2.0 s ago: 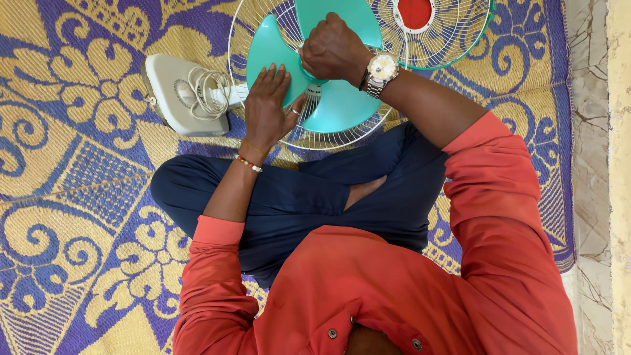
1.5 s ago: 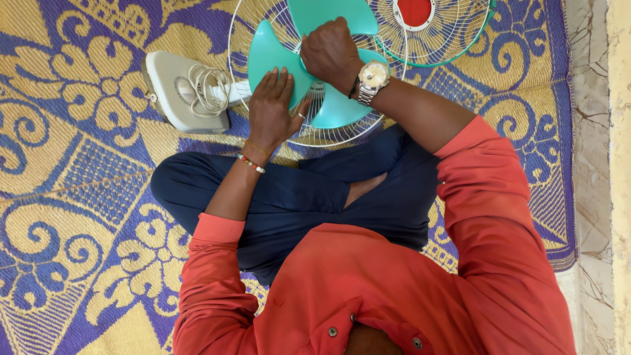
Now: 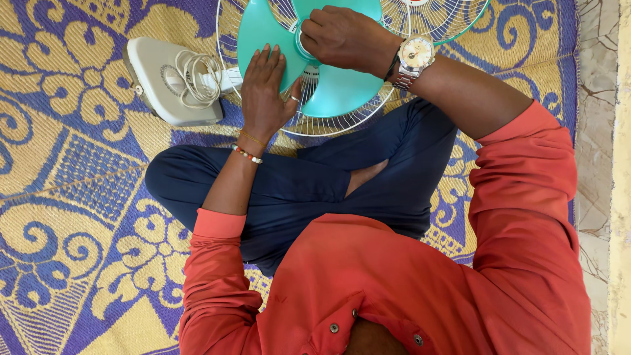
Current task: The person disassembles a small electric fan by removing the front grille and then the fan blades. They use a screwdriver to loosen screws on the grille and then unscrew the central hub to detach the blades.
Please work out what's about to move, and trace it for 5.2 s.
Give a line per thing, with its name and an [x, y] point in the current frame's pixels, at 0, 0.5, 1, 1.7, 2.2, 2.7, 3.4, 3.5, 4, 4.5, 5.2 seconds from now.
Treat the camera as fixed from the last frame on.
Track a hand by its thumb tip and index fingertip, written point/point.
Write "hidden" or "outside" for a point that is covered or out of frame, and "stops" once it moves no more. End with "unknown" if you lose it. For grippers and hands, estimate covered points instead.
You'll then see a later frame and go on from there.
left hand: [298, 78]/[282, 55] [298, 78]/[280, 54] [296, 77]/[279, 53] [298, 76]/[280, 55] [299, 78]/[281, 58] [303, 79]/[283, 59] [305, 82]/[285, 63] stops
right hand: [319, 40]/[316, 37] [319, 44]/[318, 37] [319, 41]/[314, 32] [295, 31]/[326, 32] [291, 35]/[326, 32] [293, 15]/[319, 36] [295, 37]/[327, 30] [296, 39]/[327, 31] [295, 18]/[318, 34] [319, 51]/[320, 26] [320, 40]/[326, 29]

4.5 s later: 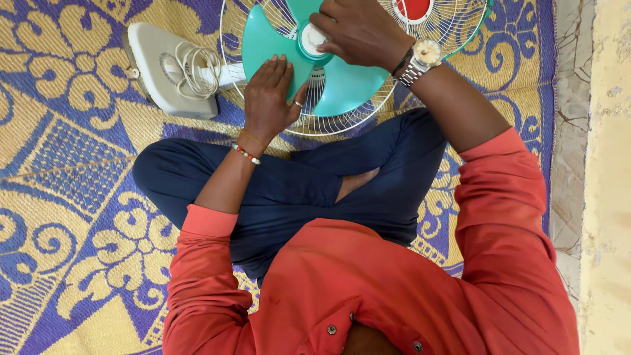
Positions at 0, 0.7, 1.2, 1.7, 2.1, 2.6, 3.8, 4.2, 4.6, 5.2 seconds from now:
right hand: [323, 51]/[325, 27] [324, 40]/[331, 30] [307, 51]/[337, 31] [301, 47]/[337, 35] [316, 54]/[305, 37] [318, 54]/[313, 40] [320, 52]/[325, 52] [320, 52]/[319, 48] [310, 47]/[321, 45] [316, 48]/[310, 38]

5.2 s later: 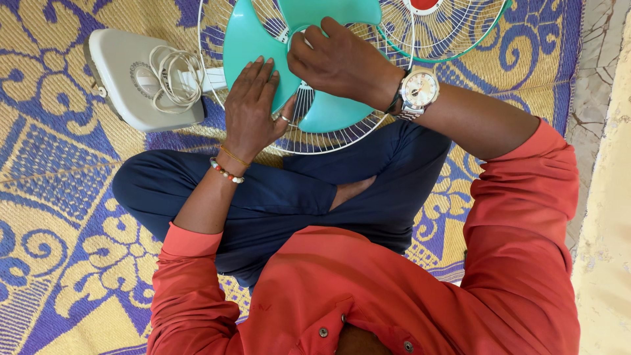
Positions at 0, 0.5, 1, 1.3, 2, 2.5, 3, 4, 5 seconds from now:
right hand: [309, 59]/[301, 48] [308, 60]/[295, 42] [313, 53]/[293, 28] [312, 61]/[298, 47] [311, 59]/[303, 52] [311, 58]/[300, 38] [308, 57]/[301, 45] [306, 60]/[297, 54] [310, 61]/[304, 53]

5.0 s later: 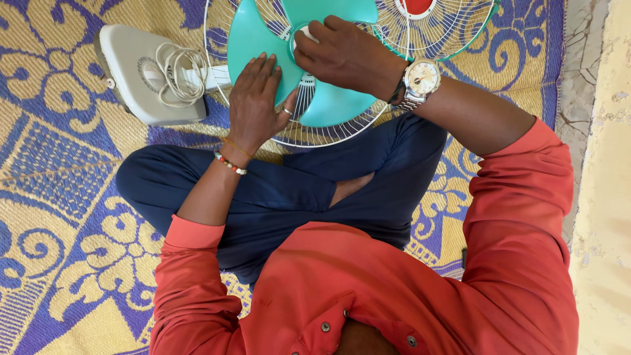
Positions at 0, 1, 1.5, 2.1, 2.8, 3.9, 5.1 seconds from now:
white round hub cap: [308, 37] [303, 49] [306, 35] hidden hidden hidden [299, 43]
right hand: [314, 56]/[308, 48] [308, 58]/[311, 36] [307, 51]/[302, 39] [303, 50]/[307, 39] [305, 47]/[310, 41] [309, 44]/[315, 38] [292, 62]/[321, 39]

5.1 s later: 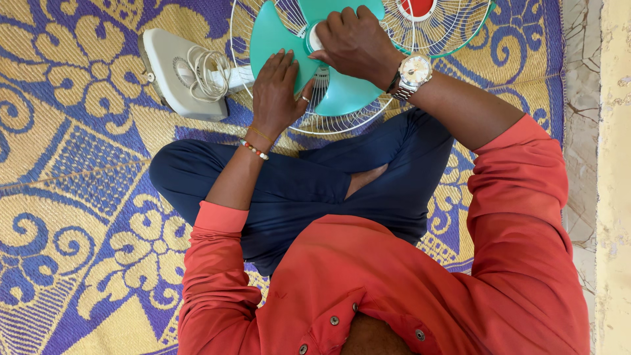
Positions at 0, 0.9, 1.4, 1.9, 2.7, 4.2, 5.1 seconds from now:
white round hub cap: [319, 39] [320, 41] [320, 42] [323, 38] hidden [399, 43] hidden
left hand: [311, 82]/[296, 63] [311, 83]/[297, 65] [311, 84]/[296, 65] [311, 83]/[296, 63] [312, 86]/[297, 67] [316, 88]/[306, 67] [291, 92]/[301, 63]
right hand: [313, 58]/[340, 35] [317, 54]/[331, 28] [312, 50]/[335, 31] [317, 51]/[328, 21] [415, 6]/[417, 6] [397, 33]/[397, 33] [381, 55]/[383, 50]

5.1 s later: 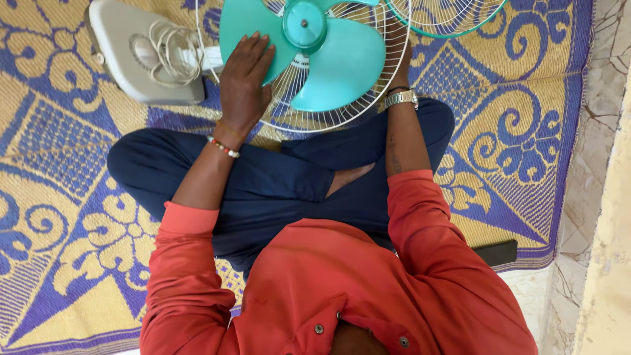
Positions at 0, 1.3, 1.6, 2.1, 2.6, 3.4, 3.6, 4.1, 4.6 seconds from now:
left hand: [262, 79]/[272, 46] [253, 71]/[262, 47] [253, 71]/[264, 47] [256, 66]/[264, 50] [257, 67]/[265, 46] [257, 66]/[265, 50] [258, 64]/[265, 50] [259, 64]/[264, 53] [261, 65]/[264, 58]
right hand: [376, 36]/[378, 29] [342, 28]/[343, 31] [344, 31]/[345, 34] [347, 30]/[348, 35] [332, 41]/[348, 48] [342, 32]/[347, 44] [347, 28]/[350, 41] [344, 47]/[345, 27] [365, 38]/[371, 30]

